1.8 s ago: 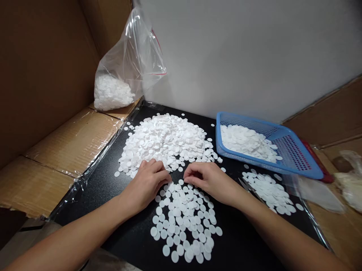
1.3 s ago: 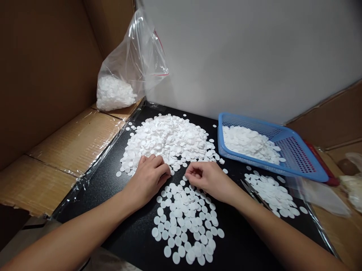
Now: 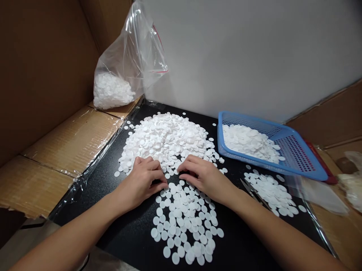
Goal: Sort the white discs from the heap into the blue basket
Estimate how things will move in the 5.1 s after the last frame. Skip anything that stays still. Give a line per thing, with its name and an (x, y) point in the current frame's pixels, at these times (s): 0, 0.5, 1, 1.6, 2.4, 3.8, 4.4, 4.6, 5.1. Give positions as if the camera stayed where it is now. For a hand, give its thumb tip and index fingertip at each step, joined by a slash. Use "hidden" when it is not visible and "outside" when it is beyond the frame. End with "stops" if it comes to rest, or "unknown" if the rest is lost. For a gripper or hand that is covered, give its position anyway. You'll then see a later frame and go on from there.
white disc: hidden hidden hidden hidden hidden (196, 159) (198, 168) (190, 172) hidden
left hand: (168, 184)/(166, 186) (165, 174)/(170, 174) (173, 187)/(177, 187) (172, 170)/(170, 171) (171, 182)/(170, 174) (166, 173)/(168, 177) (175, 174)/(177, 172) (175, 174)/(177, 173) (175, 184)/(177, 186)
right hand: (182, 174)/(179, 175) (186, 169)/(188, 175) (182, 174)/(181, 176) (198, 175)/(200, 177) (182, 172)/(182, 171) (193, 158)/(197, 158) (190, 161)/(188, 169) (186, 164)/(183, 174) (184, 183)/(184, 187)

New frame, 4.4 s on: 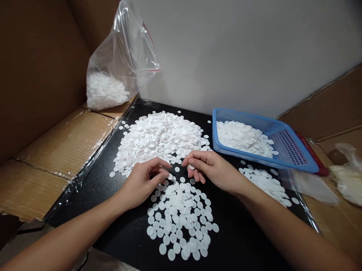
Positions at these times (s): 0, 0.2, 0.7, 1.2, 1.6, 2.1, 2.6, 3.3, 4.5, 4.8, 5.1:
white disc: (192, 166) (183, 171) hidden hidden hidden hidden hidden hidden hidden hidden hidden
left hand: (169, 173)/(171, 171) (169, 173)/(171, 171) (170, 182)/(172, 185) (179, 207)/(183, 204) (164, 168)/(167, 169) (159, 164)/(163, 164) (168, 173)/(171, 168) (169, 171)/(170, 172) (175, 183)/(173, 184) (166, 165)/(168, 167) (162, 165)/(165, 165)
right hand: (184, 159)/(182, 167) (179, 163)/(177, 172) (178, 181)/(179, 185) (179, 162)/(176, 161) (177, 172)/(182, 176) (178, 168)/(177, 170) (188, 171)/(189, 177) (195, 171)/(194, 175) (179, 164)/(180, 168) (181, 169)/(182, 174) (185, 179)/(187, 180)

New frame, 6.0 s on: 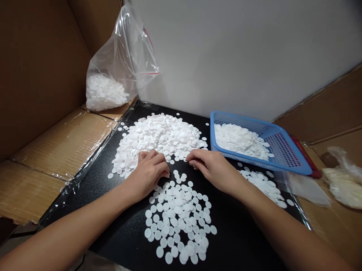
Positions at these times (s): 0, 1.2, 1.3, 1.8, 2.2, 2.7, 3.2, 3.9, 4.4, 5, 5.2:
left hand: (168, 169)/(166, 175) (155, 160)/(161, 163) (153, 157)/(158, 159) (161, 173)/(165, 179) (163, 176)/(170, 176) (169, 166)/(175, 170) (180, 186)/(180, 193) (170, 179)/(170, 185) (168, 181)/(171, 184) (164, 182)/(170, 183) (164, 182)/(170, 183)
right hand: (191, 160)/(188, 165) (175, 170)/(174, 174) (175, 169)/(169, 171) (182, 181)/(179, 186) (177, 183)/(176, 184) (182, 168)/(184, 174) (185, 175)/(181, 182) (179, 170)/(180, 174) (180, 163)/(178, 164) (177, 159)/(175, 162) (178, 160)/(179, 166)

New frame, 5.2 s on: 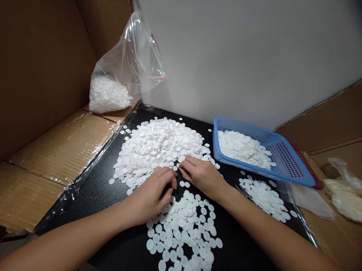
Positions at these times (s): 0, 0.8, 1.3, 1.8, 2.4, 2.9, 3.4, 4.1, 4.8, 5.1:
left hand: (168, 189)/(175, 191) (167, 187)/(176, 188) (168, 180)/(177, 182) (170, 183)/(184, 180) (164, 169)/(175, 162) (174, 185)/(185, 172) (180, 179)/(181, 159) (182, 179)/(176, 162) (184, 187)/(184, 183) (186, 181)/(177, 186)
right hand: (182, 166)/(183, 172) (185, 178)/(186, 182) (187, 171)/(187, 175) (184, 178)/(186, 180) (179, 179)/(187, 181) (191, 170)/(187, 174) (179, 184)/(182, 188) (180, 186)/(184, 190) (182, 187)/(186, 187) (180, 178)/(185, 185)

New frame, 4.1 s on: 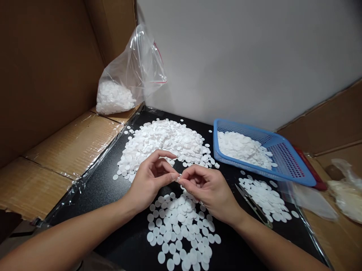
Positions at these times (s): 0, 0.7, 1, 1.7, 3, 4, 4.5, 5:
metal thread snips: (253, 204) (253, 204) (253, 204) (255, 192) (305, 211) (290, 218) (282, 202) (268, 218)
white disc: (179, 177) (180, 178) (179, 177) (201, 191) (280, 195) (274, 202) (274, 199) (237, 239)
left hand: (180, 174)/(175, 159) (182, 181)/(182, 178) (184, 176)/(176, 180) (206, 192)/(199, 190) (295, 201)/(288, 204) (290, 210)/(288, 213) (298, 208)/(281, 206) (237, 247)/(230, 231)
right hand: (178, 180)/(182, 185) (180, 181)/(184, 182) (179, 173)/(184, 180) (258, 199)/(245, 186) (295, 210)/(294, 188) (293, 214)/(278, 196) (279, 195)/(267, 186) (225, 232)/(243, 253)

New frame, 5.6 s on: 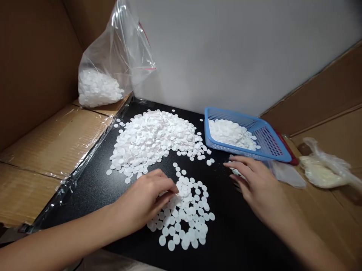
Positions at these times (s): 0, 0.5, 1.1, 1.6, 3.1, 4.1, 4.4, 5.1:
bunch of white discs: (184, 213) (184, 213) (184, 213) (186, 217) (177, 203) (164, 189) (188, 173) (240, 127)
left hand: (171, 194)/(178, 199) (166, 179)/(172, 180) (169, 178)/(174, 170) (202, 211)/(198, 178) (174, 232)/(180, 182) (165, 172)/(173, 167) (166, 269)/(168, 187) (199, 196)/(200, 195)
right hand: (233, 171)/(226, 170) (183, 164)/(180, 165) (209, 160)/(207, 162) (180, 260)/(205, 191) (170, 222)/(177, 173) (159, 184)/(159, 185) (175, 163)/(180, 176) (236, 107)/(231, 115)

